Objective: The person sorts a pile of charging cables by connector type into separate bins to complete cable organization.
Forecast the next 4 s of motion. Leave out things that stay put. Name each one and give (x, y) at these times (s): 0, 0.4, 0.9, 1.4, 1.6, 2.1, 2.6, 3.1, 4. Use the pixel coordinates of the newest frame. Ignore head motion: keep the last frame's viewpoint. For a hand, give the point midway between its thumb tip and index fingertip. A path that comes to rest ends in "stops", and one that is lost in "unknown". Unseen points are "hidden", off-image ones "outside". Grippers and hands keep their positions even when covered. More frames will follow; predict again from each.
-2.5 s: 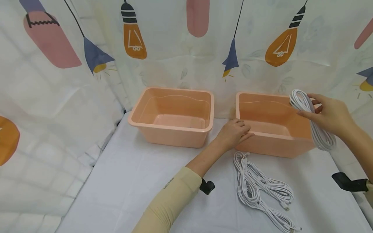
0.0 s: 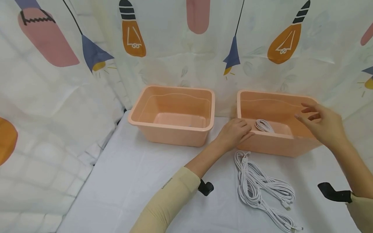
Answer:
coiled white charging cable: (256, 175) (256, 175) (256, 175) (256, 175) (256, 175) (252, 172) (252, 173) (253, 174) (268, 176)
right hand: (296, 110) (291, 122) (272, 144) (256, 156) (250, 160) (240, 169) (240, 172) (246, 173) (260, 174)

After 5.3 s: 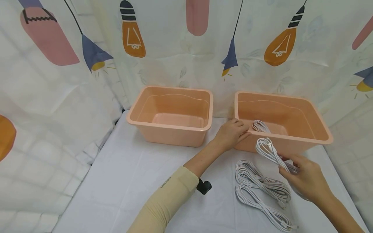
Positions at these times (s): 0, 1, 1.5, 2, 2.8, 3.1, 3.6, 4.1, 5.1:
coiled white charging cable: (282, 165) (288, 152) (289, 135) (288, 126) (288, 111) (289, 108) (258, 127) stops
right hand: (276, 165) (282, 150) (283, 133) (281, 121) (281, 108) (282, 104) (285, 101) (286, 109) (276, 144)

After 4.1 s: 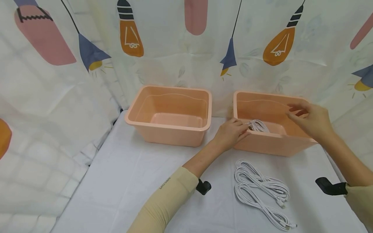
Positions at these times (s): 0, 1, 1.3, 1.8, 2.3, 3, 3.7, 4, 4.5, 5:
coiled white charging cable: (262, 181) (262, 181) (262, 181) (262, 181) (262, 181) (261, 183) (262, 182) (263, 181) (268, 177) (276, 173)
right hand: (285, 109) (275, 144) (270, 154) (261, 166) (255, 177) (250, 185) (252, 183) (254, 180) (259, 176) (266, 172)

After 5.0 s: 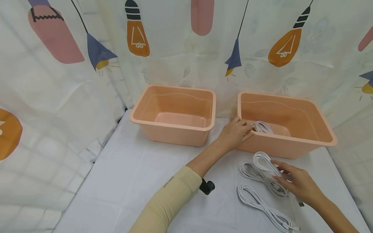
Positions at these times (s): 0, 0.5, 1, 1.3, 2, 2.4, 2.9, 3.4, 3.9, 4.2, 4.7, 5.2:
coiled white charging cable: (280, 175) (289, 167) (296, 154) (299, 141) (299, 121) (301, 115) (304, 109) (268, 129) stops
right hand: (270, 173) (278, 166) (286, 152) (289, 140) (289, 117) (291, 109) (294, 103) (297, 100) (296, 111) (295, 117) (296, 129) (289, 145)

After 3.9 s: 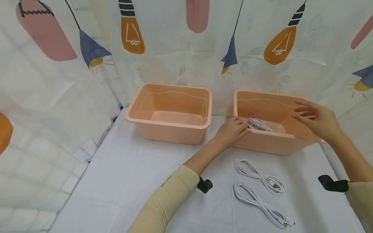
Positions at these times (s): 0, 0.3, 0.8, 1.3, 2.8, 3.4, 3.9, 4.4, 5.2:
coiled white charging cable: (261, 177) (261, 177) (261, 177) (261, 177) (261, 176) (264, 176) (271, 173) (279, 169) (292, 155)
right hand: (291, 108) (290, 115) (291, 126) (284, 143) (253, 176) (256, 176) (265, 174) (272, 170) (286, 158)

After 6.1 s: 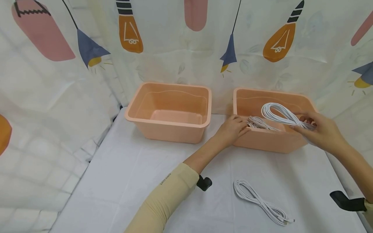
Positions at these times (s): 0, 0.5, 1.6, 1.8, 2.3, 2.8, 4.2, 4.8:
coiled white charging cable: (297, 123) (296, 113) (263, 125) stops
coiled white charging cable: (261, 203) (261, 203) (261, 203) (261, 203) (261, 203) (261, 203) (263, 202) (274, 187)
right hand: (291, 122) (290, 113) (289, 106) (289, 112) (289, 134) (274, 156) (249, 199) (262, 184)

